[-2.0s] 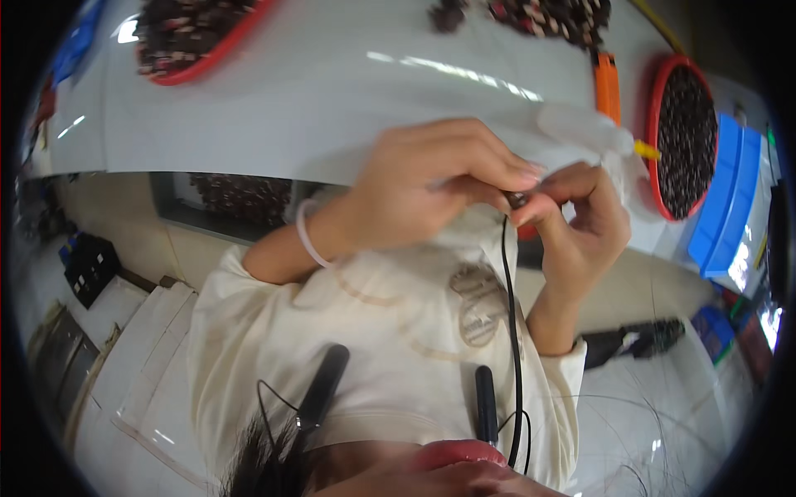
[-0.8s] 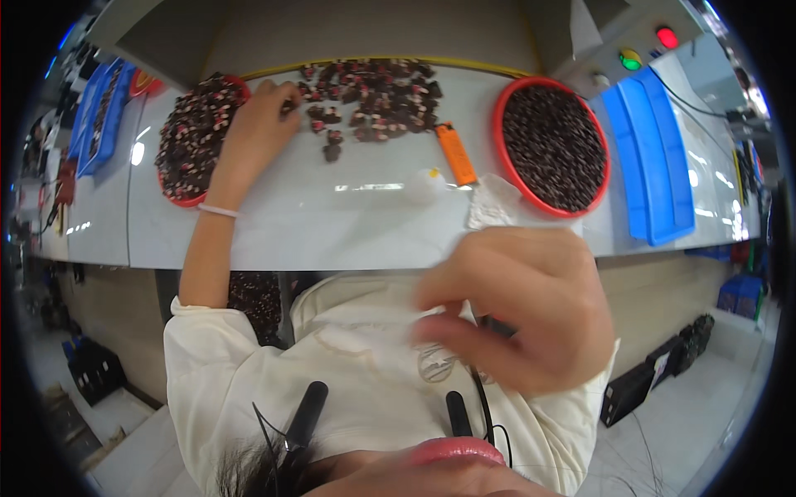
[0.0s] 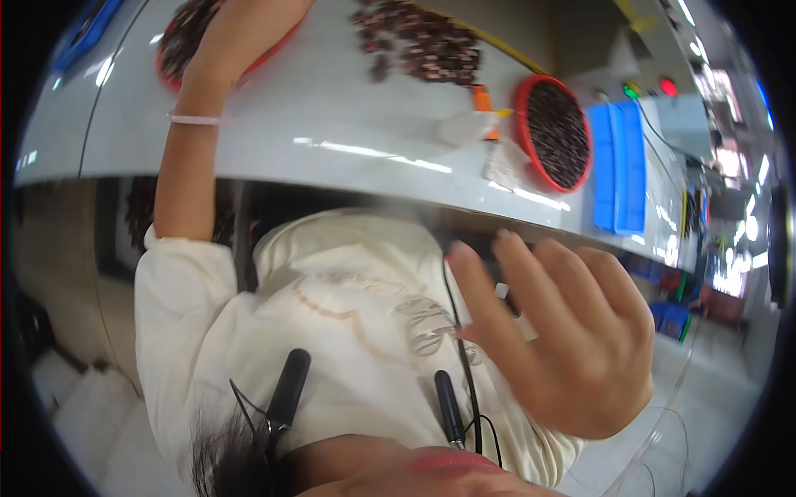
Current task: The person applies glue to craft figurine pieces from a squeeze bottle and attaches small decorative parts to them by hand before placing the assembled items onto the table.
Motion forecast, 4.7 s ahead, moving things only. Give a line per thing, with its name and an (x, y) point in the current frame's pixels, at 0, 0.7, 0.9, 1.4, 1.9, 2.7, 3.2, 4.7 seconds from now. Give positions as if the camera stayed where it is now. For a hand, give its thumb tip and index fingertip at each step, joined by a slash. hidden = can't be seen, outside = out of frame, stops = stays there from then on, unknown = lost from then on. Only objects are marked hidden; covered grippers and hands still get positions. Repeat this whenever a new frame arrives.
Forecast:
translucent glue bottle with yellow nozzle: (468, 128) (468, 128) (468, 128) (468, 128) (468, 128) (533, 138) (515, 136) (458, 120)
small brown figurine: hidden (292, 223) (297, 247) hidden hidden (429, 137) (428, 138) (431, 143)
left hand: outside (280, 231)/(283, 218) (292, 250)/(293, 235) (343, 264)/(350, 255) (370, 218)/(381, 203) (429, 146)/(432, 128) (425, 144)/(428, 127) (431, 147)/(427, 133)
right hand: (490, 308)/(486, 257) (306, 234)/(302, 213) (312, 267)/(305, 242) outside (548, 211)/(575, 183) (535, 154)/(543, 126) (526, 156)/(536, 118) (563, 147)/(564, 139)

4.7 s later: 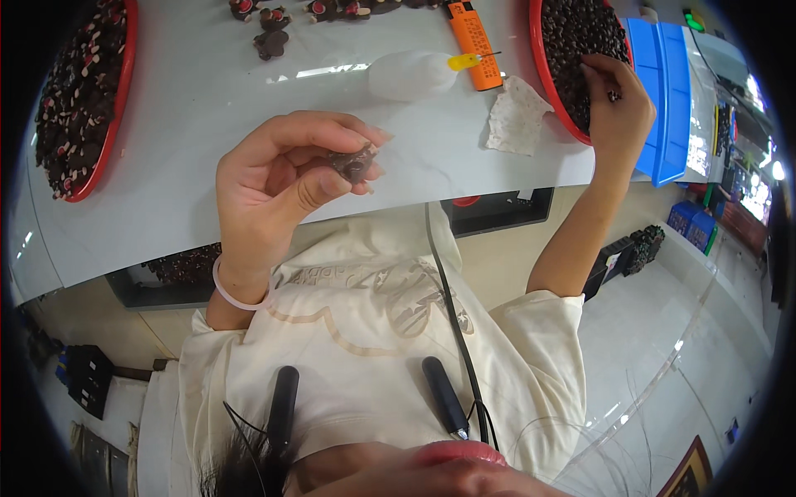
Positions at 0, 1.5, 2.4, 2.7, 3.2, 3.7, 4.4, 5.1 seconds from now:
translucent glue bottle with yellow nozzle: (414, 76) (414, 76) (414, 76) (414, 76) (486, 105) (567, 161) (510, 172) (429, 87)
small brown figurine: (353, 163) (391, 207) hidden hidden hidden hidden hidden hidden
small brown figurine: hidden hidden hidden (242, 88) (326, 153) (339, 161) (343, 155) (334, 149)
left hand: (349, 183)/(346, 136) (350, 183)/(375, 192) (152, 50)/(149, 14) (251, 91)/(261, 60) (347, 171)/(332, 117) (347, 183)/(338, 128) (344, 173)/(345, 128) (323, 165)/(334, 117)
right hand: (593, 71)/(594, 60) (396, 197)/(431, 189) (433, 186)/(451, 164) (477, 170)/(491, 142) (504, 111)/(497, 56) (603, 215)/(608, 97) (534, 226)/(551, 138) (464, 95)/(488, 50)

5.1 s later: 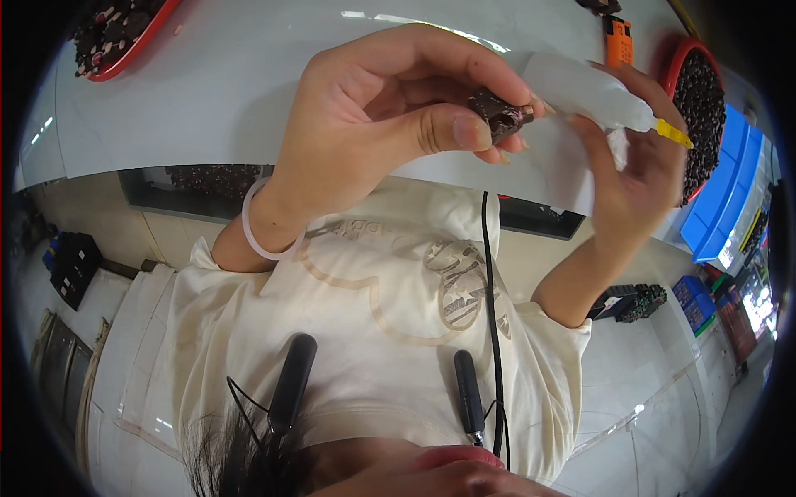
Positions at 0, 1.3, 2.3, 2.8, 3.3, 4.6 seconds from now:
translucent glue bottle with yellow nozzle: (587, 94) (662, 195) (660, 216) (611, 96) (604, 93) (604, 93)
small brown figurine: (500, 116) (492, 113) (479, 117) (525, 131) (512, 133) (514, 185)
left hand: (494, 132)/(500, 78) (490, 133)/(497, 81) (473, 135)/(484, 91) (524, 145)/(509, 91) (512, 148)/(505, 98) (469, 141)/(513, 157)
right hand: (596, 112)/(638, 85) (648, 248)/(708, 144) (654, 285)/(724, 223) (573, 101)/(636, 81) (688, 131)/(694, 119) (518, 169)/(557, 162)

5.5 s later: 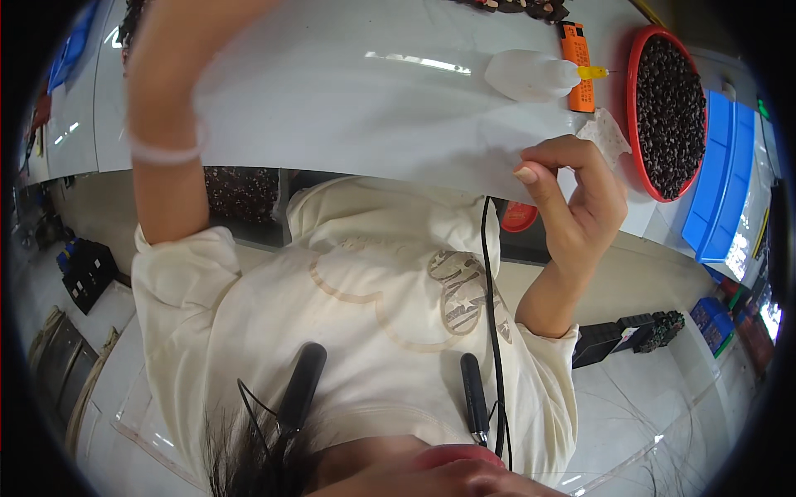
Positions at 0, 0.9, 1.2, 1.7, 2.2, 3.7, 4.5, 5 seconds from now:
translucent glue bottle with yellow nozzle: (532, 76) (554, 85) (593, 153) (558, 154) (639, 182) (636, 193) (553, 76) (553, 76)
small brown figurine: hidden hidden hidden hidden (474, 132) (476, 126) (491, 148) (487, 147)
right hand: (519, 165)/(541, 163) (612, 151)/(614, 148) (607, 128)/(621, 109) (542, 168)/(555, 117) (626, 223)/(657, 139) (640, 245)/(687, 178) (684, 153)/(688, 135) (695, 145)/(698, 135)

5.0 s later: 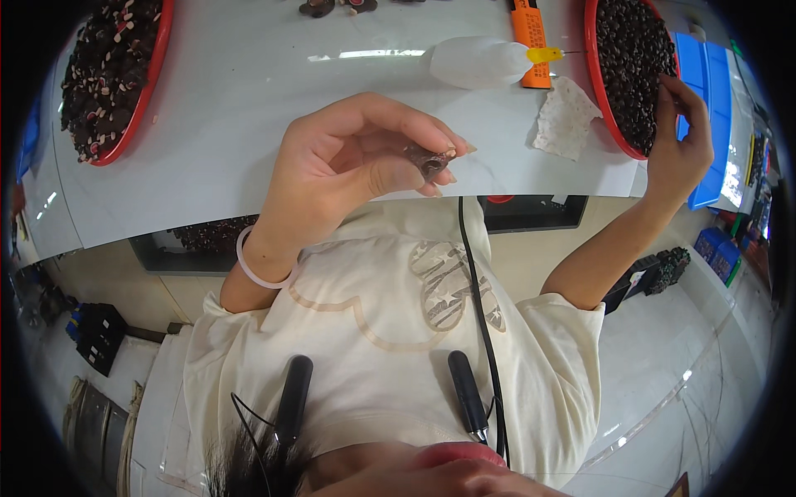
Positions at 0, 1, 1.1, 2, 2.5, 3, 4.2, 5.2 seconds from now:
orange lighter: (531, 41) (531, 41) (531, 41) (531, 41) (531, 41) (531, 41) (531, 41) (537, 23)
small brown figurine: (428, 162) (419, 154) (421, 160) (432, 166) (437, 190) (441, 178) hidden hidden
left hand: (427, 172)/(429, 140) (420, 173)/(432, 130) (420, 172)/(433, 136) (422, 177)/(434, 139) (424, 187)/(429, 165) (424, 196)/(429, 172) unknown
right hand: (666, 91)/(668, 80) (441, 181)/(466, 190) (433, 186)/(462, 198) (451, 192)/(470, 205) (446, 187)/(484, 201) (454, 180)/(506, 167) (568, 108)/(585, 116) (542, 52)/(569, 4)

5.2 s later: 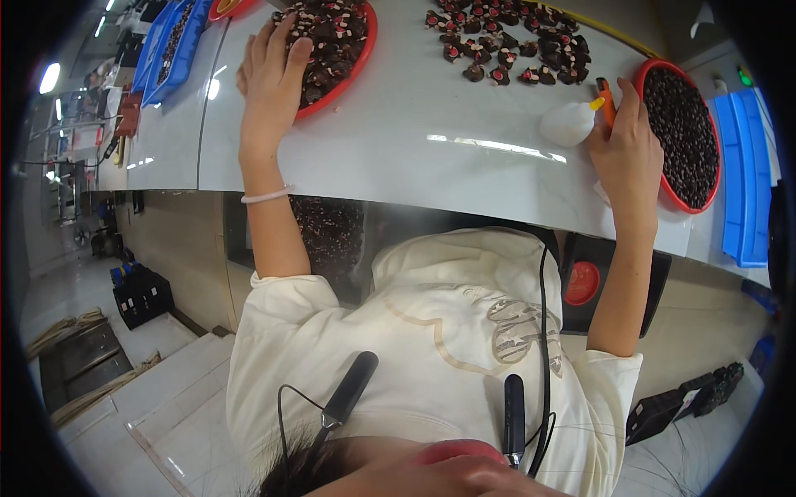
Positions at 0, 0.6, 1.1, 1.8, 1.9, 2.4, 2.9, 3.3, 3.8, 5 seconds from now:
translucent glue bottle with yellow nozzle: (568, 123) (568, 123) (568, 123) (568, 123) (568, 123) (568, 123) (568, 123) (568, 123) (568, 123) (673, 189)
orange lighter: (606, 102) (656, 108) (690, 144) (652, 84) (635, 89) (624, 91) (623, 90) (622, 92) (640, 89) (618, 120)
left hand: (313, 47)/(295, 18) (339, 62)/(308, 27) (337, 58)/(307, 25) (320, 58)/(289, 32) stops
right hand: (611, 125)/(624, 86) (653, 112)/(667, 90) (672, 136)/(666, 112) (658, 78)/(652, 106) (644, 68)/(643, 113) (635, 85)/(639, 84) (632, 84)/(637, 83) (635, 75)/(643, 107) (645, 97)/(647, 80) (678, 189)/(674, 169)

